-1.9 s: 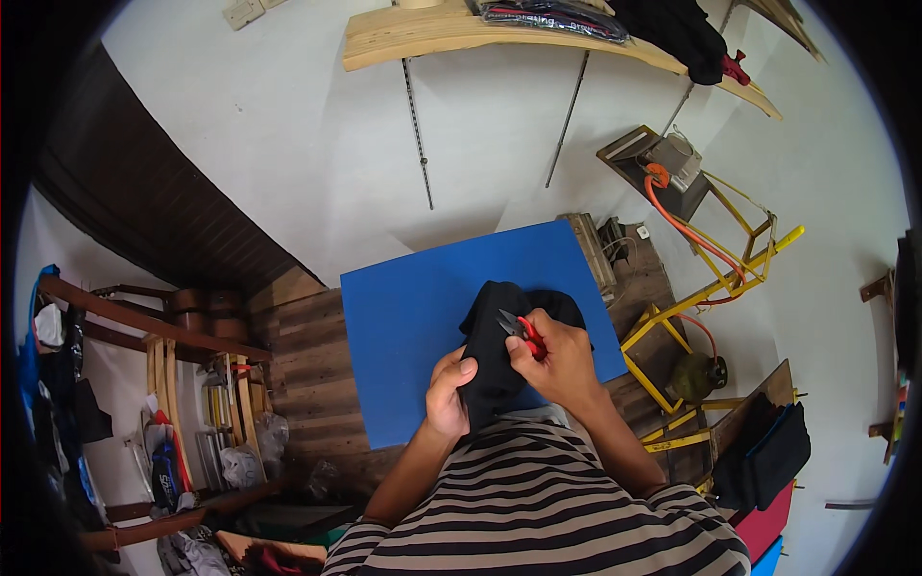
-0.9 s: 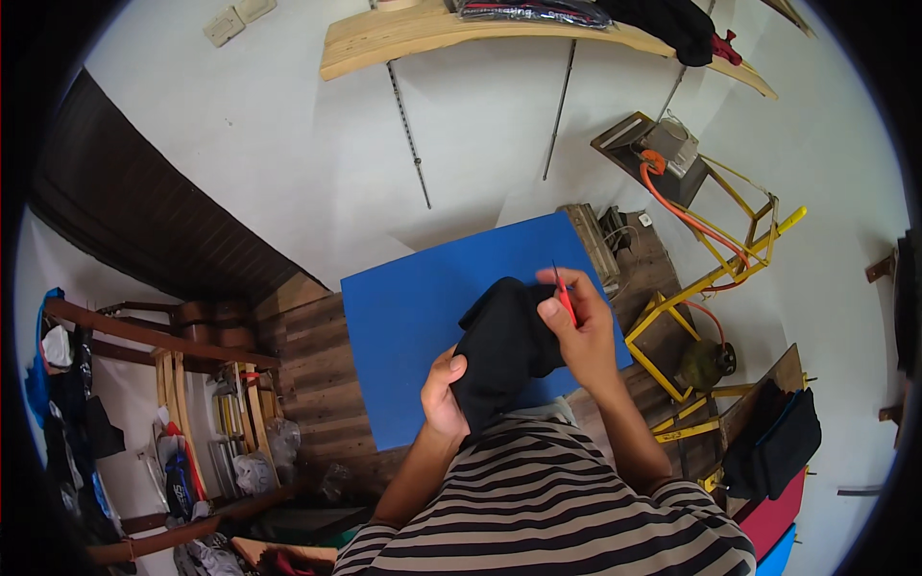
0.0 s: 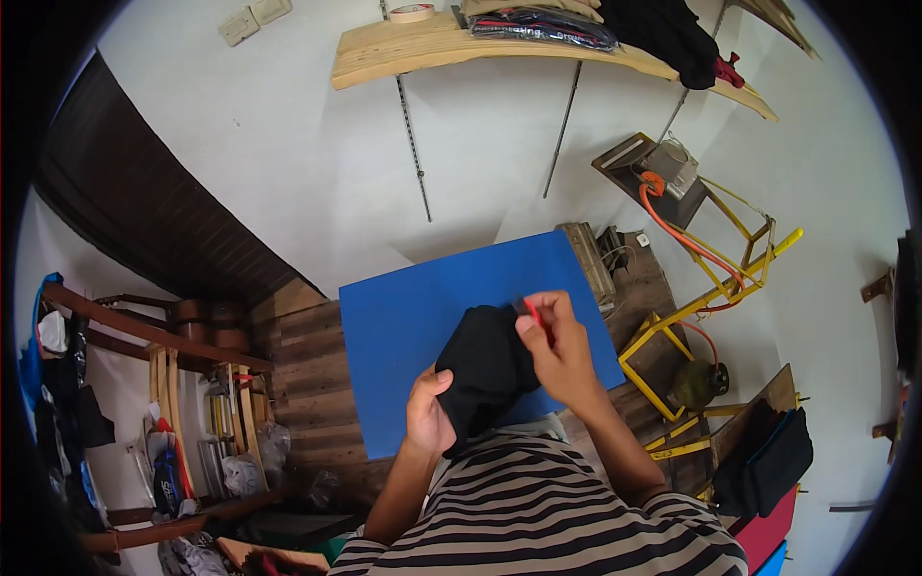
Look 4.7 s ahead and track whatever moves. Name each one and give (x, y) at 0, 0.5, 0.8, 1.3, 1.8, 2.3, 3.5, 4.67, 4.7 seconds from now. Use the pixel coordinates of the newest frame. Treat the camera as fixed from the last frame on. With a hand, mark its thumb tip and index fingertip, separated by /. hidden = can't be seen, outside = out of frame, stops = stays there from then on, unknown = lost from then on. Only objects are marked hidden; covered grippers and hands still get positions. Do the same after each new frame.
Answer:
black garment: (487, 363) (500, 357) (522, 346) (549, 346) (572, 346) (581, 365) (558, 363) (565, 354) (566, 353)
red-handled thread snips: (530, 312) (533, 335) (550, 329) (589, 335) (583, 364) (610, 317) stops
left hand: (447, 376)/(478, 341) (471, 361)/(498, 335) (497, 349)/(520, 318) (557, 349)/(571, 323) (551, 375)/(568, 350) (567, 375)/(583, 345) (531, 376)/(553, 343) (555, 364)/(573, 336) (556, 363)/(573, 335)
right hand: (519, 320)/(532, 307) (518, 342)/(540, 325) (535, 337)/(558, 324) (571, 343)/(588, 330) (572, 373)/(587, 358) (614, 329)/(605, 327) (602, 321)/(604, 310) (591, 328)/(602, 315) (592, 326)/(603, 314)

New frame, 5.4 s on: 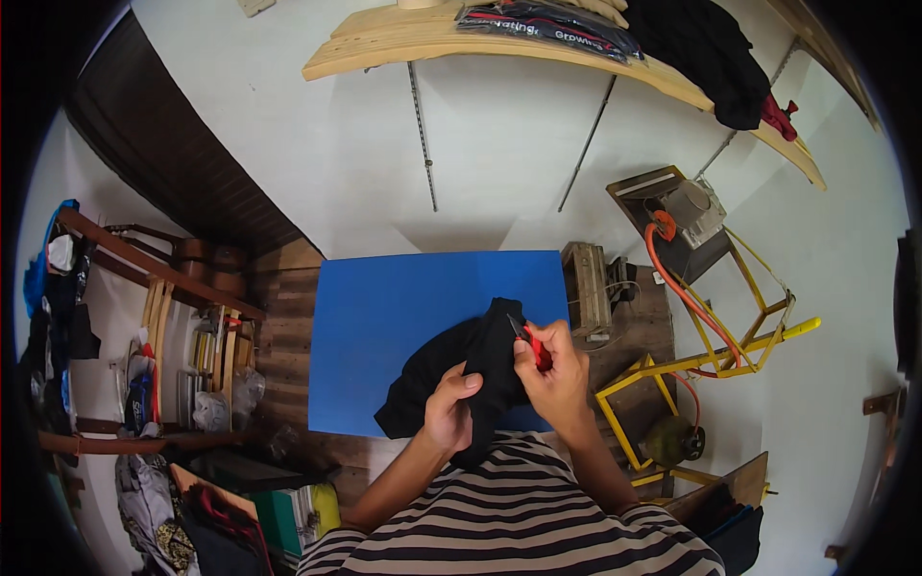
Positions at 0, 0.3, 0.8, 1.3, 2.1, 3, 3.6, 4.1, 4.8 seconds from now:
black garment: (473, 367) (470, 365) (450, 382) (445, 400) (458, 406) stops
red-handled thread snips: (530, 340) (522, 350) (494, 375) (512, 387) (535, 361) (517, 399) (513, 399) (497, 403) (507, 408)
left hand: (470, 376)/(505, 355) (463, 376)/(498, 353) (430, 387)/(471, 364) (413, 413)/(455, 384) (408, 450)/(439, 439) (442, 443)/(471, 415) (439, 434)/(475, 413) (440, 429)/(474, 409) (457, 427)/(491, 404)
right hand: (516, 347)/(533, 338) (512, 350)/(527, 341) (479, 381)/(497, 366) (484, 395)/(500, 374) (510, 353)/(514, 365) (498, 401)/(518, 384) (494, 403)/(513, 387) (486, 405)/(503, 390) (492, 411)/(508, 397)

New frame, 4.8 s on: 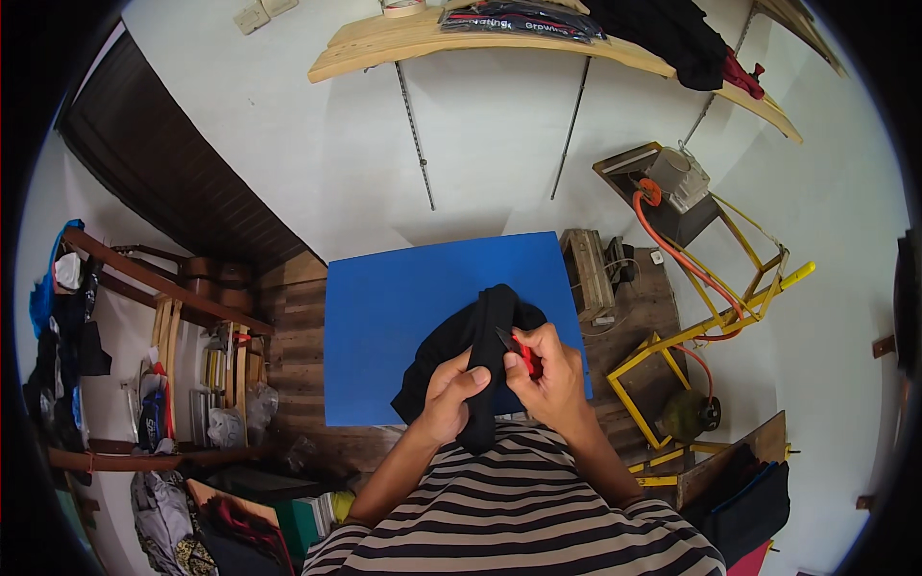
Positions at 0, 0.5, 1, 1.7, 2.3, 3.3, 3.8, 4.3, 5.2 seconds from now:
black garment: (473, 350) (474, 342) (483, 322) (485, 338) (479, 363) (464, 366) (475, 356) (484, 343) (478, 358)
red-handled thread snips: (520, 350) (516, 358) (519, 351) (570, 304) (557, 282) (514, 346) (518, 349) (525, 343) (544, 313)
left hand: (475, 370)/(505, 348) (484, 369)/(513, 358) (471, 337)/(506, 327) (470, 338)/(480, 352) (427, 419)/(462, 399) (437, 391)/(470, 364) (463, 383)/(471, 396) (482, 371)/(489, 382) (437, 366)/(467, 360)
right hand: (506, 354)/(521, 339) (505, 367)/(517, 353) (502, 358)/(518, 337) (538, 303)/(545, 310) (530, 280)/(534, 294) (499, 348)/(524, 338) (504, 354)/(529, 347) (510, 344)/(530, 332) (528, 313)/(533, 316)

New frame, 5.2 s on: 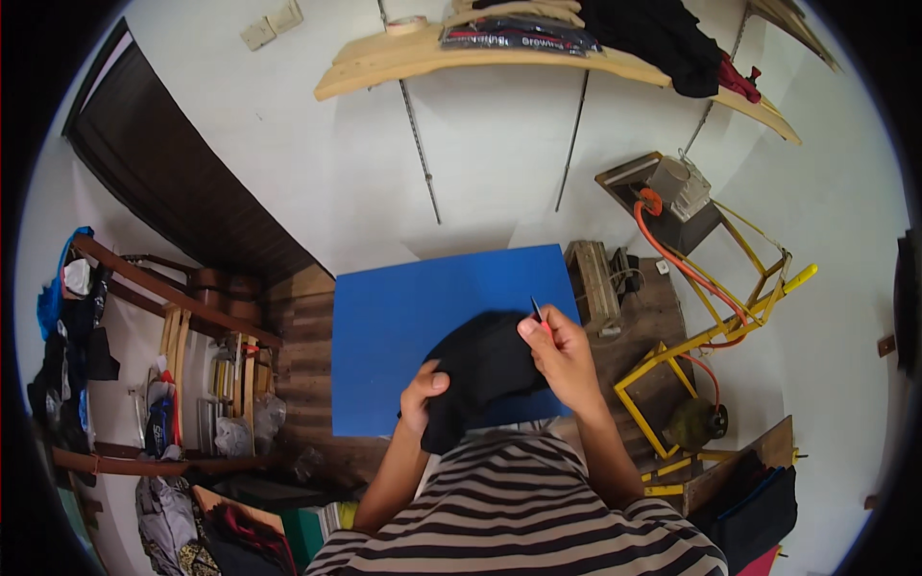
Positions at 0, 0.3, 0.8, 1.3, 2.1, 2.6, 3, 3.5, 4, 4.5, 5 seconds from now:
red-handled thread snips: (543, 323) (540, 341) (541, 317) (506, 346) (514, 357) (509, 378) (508, 394) (548, 347) (569, 323) (516, 360) (505, 380)
left hand: (440, 375)/(470, 369) (425, 387)/(461, 367) (421, 386)/(461, 363) (429, 375)/(465, 345) (460, 383)/(491, 355) (467, 387)/(495, 369) (467, 399)/(495, 375) (478, 398)/(507, 372) (471, 384)/(496, 358) (461, 380)/(489, 340) (464, 387)/(493, 347)
right hand: (528, 323)/(533, 326) (516, 336)/(531, 352) (515, 312)/(526, 326) (491, 349)/(507, 343) (501, 359)/(515, 359) (493, 382)/(506, 376) (491, 396)/(505, 391) (525, 348)/(529, 342) (544, 315)/(548, 323) (505, 368)/(540, 300) (495, 386)/(529, 316)

